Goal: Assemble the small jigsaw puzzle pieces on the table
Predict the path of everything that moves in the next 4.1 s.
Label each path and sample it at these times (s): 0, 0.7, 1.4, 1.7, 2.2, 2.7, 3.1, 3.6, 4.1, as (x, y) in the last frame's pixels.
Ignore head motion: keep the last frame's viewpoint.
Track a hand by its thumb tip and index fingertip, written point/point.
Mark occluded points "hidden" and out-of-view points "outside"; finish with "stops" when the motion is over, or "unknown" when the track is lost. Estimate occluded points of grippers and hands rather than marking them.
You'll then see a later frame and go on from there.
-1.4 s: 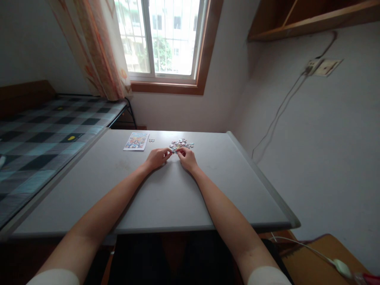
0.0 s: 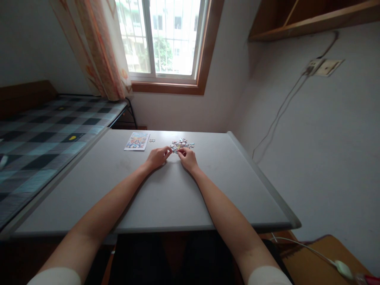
small jigsaw puzzle piece: (175, 150) (175, 151) (175, 151) (175, 151) (175, 151) (175, 150) (183, 146) (195, 145) (190, 138)
right hand: (178, 152)/(176, 152) (179, 152)/(177, 153) (178, 152)/(177, 153) (178, 152)/(177, 153) (179, 152)/(177, 153) (178, 152)/(177, 153) (184, 148)/(183, 149) (198, 145)/(197, 145) (190, 139)/(189, 138)

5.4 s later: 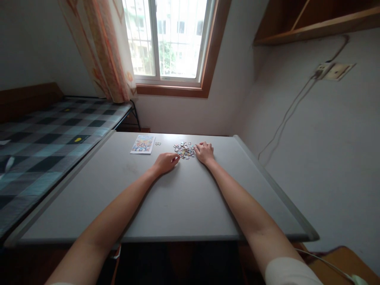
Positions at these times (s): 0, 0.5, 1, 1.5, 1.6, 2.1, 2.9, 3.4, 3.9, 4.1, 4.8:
small jigsaw puzzle piece: hidden hidden hidden hidden hidden hidden (192, 155) (193, 155) (181, 158) stops
right hand: (194, 147)/(195, 147) (195, 145)/(197, 143) (196, 144)/(201, 138) (200, 152)/(200, 150) (200, 153)/(201, 149) (200, 154)/(200, 151) (192, 156)/(194, 155) (193, 156)/(193, 156) (183, 157)/(183, 156) stops

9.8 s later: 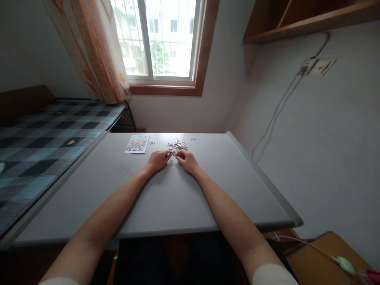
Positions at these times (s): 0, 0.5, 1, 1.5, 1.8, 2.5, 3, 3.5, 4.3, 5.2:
small jigsaw puzzle piece: (173, 154) (174, 155) (174, 155) (174, 154) (174, 154) (174, 154) (173, 155) (174, 155) (174, 154) (157, 149)
left hand: (171, 155)/(172, 154) (172, 155)/(173, 154) (172, 155)/(173, 154) (172, 155)/(173, 154) (172, 155)/(173, 155) (172, 155)/(173, 154) (172, 155)/(174, 154) (172, 155)/(174, 154) (173, 158)/(176, 153) (155, 150)/(159, 148)

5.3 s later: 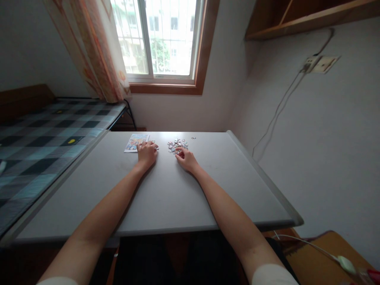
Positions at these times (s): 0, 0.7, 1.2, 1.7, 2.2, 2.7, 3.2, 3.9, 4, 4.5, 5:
left hand: (155, 150)/(158, 148) (163, 150)/(159, 146) (165, 151)/(161, 147) (166, 151)/(159, 144) (164, 148)/(157, 141) (162, 147)/(154, 141) (160, 149)/(154, 140) (163, 150)/(159, 143) stops

